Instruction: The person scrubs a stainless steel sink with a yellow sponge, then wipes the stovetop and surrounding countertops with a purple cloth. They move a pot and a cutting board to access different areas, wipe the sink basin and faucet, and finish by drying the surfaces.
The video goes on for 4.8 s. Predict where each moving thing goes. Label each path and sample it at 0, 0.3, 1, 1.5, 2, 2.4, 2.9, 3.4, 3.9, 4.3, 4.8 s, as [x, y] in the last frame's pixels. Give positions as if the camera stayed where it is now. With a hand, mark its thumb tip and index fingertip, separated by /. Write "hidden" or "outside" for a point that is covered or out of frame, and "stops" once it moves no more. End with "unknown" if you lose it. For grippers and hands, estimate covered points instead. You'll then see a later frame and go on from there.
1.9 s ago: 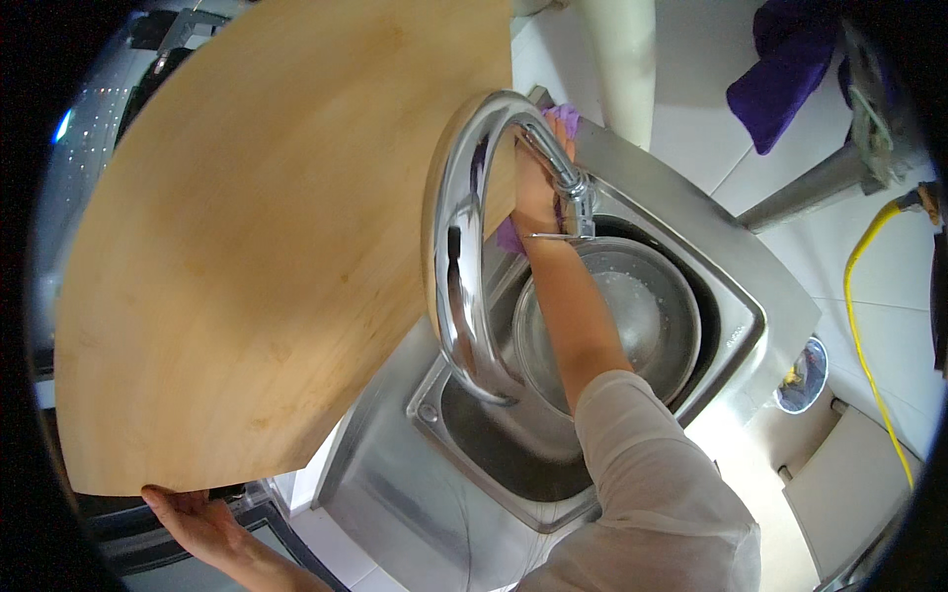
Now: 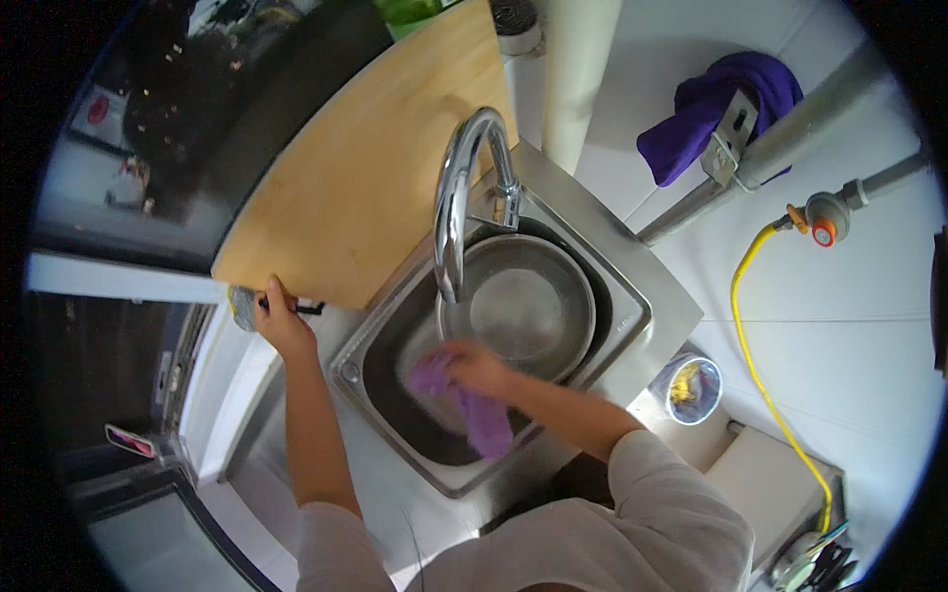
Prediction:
light purple cloth: [467, 400] [570, 216] [632, 316] [466, 477] [404, 443] [445, 511] [523, 461] [451, 495] [373, 551] [347, 564] outside
wooden cutting board: [363, 170] [360, 197] [366, 215] stops
left hand: [265, 285]/[275, 294] [265, 270]/[272, 276] [322, 423]/[304, 417] [371, 541]/[354, 538] [422, 582]/[409, 584] [525, 587]/outside [635, 563]/[632, 566] [666, 586]/[669, 588] outside outside outside
right hand: [451, 372]/[435, 360] [557, 178]/[548, 157] [634, 330]/[628, 305] [471, 500]/[459, 481] [400, 450]/[381, 436] [467, 517]/[449, 519] [556, 451]/[537, 468] [472, 494]/[431, 515] [386, 548]/[365, 568] [350, 568]/[343, 581] outside

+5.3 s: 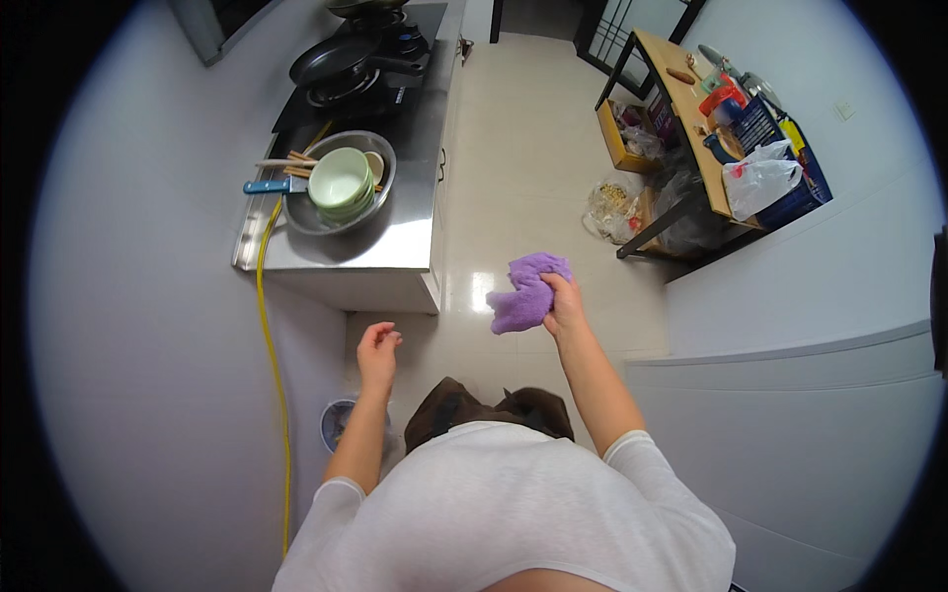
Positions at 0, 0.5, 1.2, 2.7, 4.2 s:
light purple cloth: [527, 292] [445, 123] [433, 90] [438, 75] [435, 105]
left hand: [395, 334]/[394, 326] [423, 205]/[413, 198] [443, 196]/[413, 179] [436, 92]/[414, 93] [474, 122]/[455, 118]
right hand: [542, 275]/[540, 261] [428, 147]/[434, 123] [431, 105]/[424, 98] [448, 77]/[439, 77] [445, 118]/[428, 111]

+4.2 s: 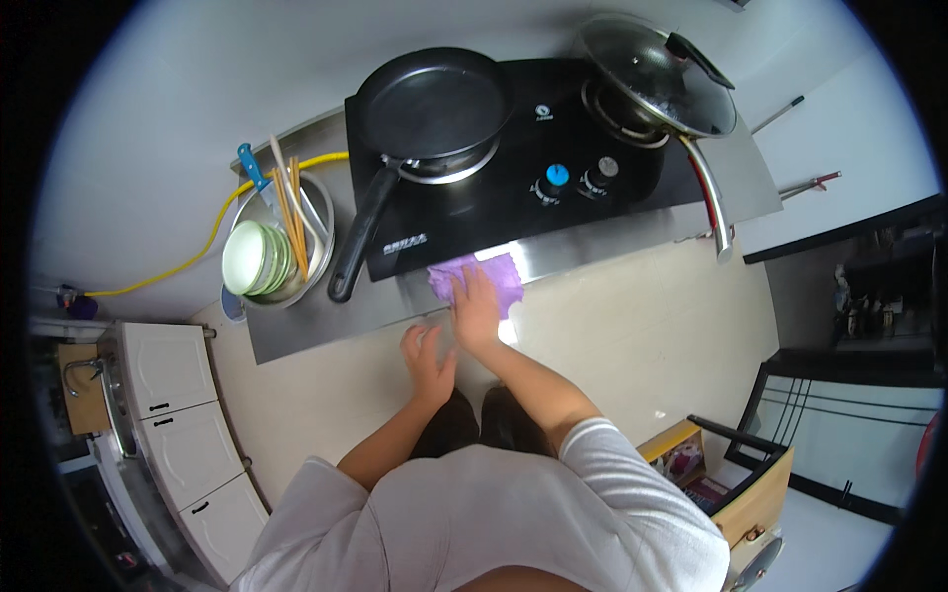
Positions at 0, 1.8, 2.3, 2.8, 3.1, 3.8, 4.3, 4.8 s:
light purple cloth: [477, 281] [728, 201] [651, 306] [403, 387] [344, 511] [226, 501] [178, 478] [136, 466]
left hand: [448, 353]/[437, 328] [514, 355]/[511, 340] [515, 377]/[509, 365] [427, 484]/[415, 480] [374, 542]/[355, 545] [241, 527]/[243, 524] [187, 483]/[182, 488] [138, 479]/[141, 480]
right hand: [458, 305]/[458, 277] [722, 204]/[728, 198] [662, 292]/[651, 295] [406, 366]/[396, 372] [332, 501]/[332, 498] [216, 487]/[213, 480] [177, 479]/[178, 477] [126, 449]/[130, 451]

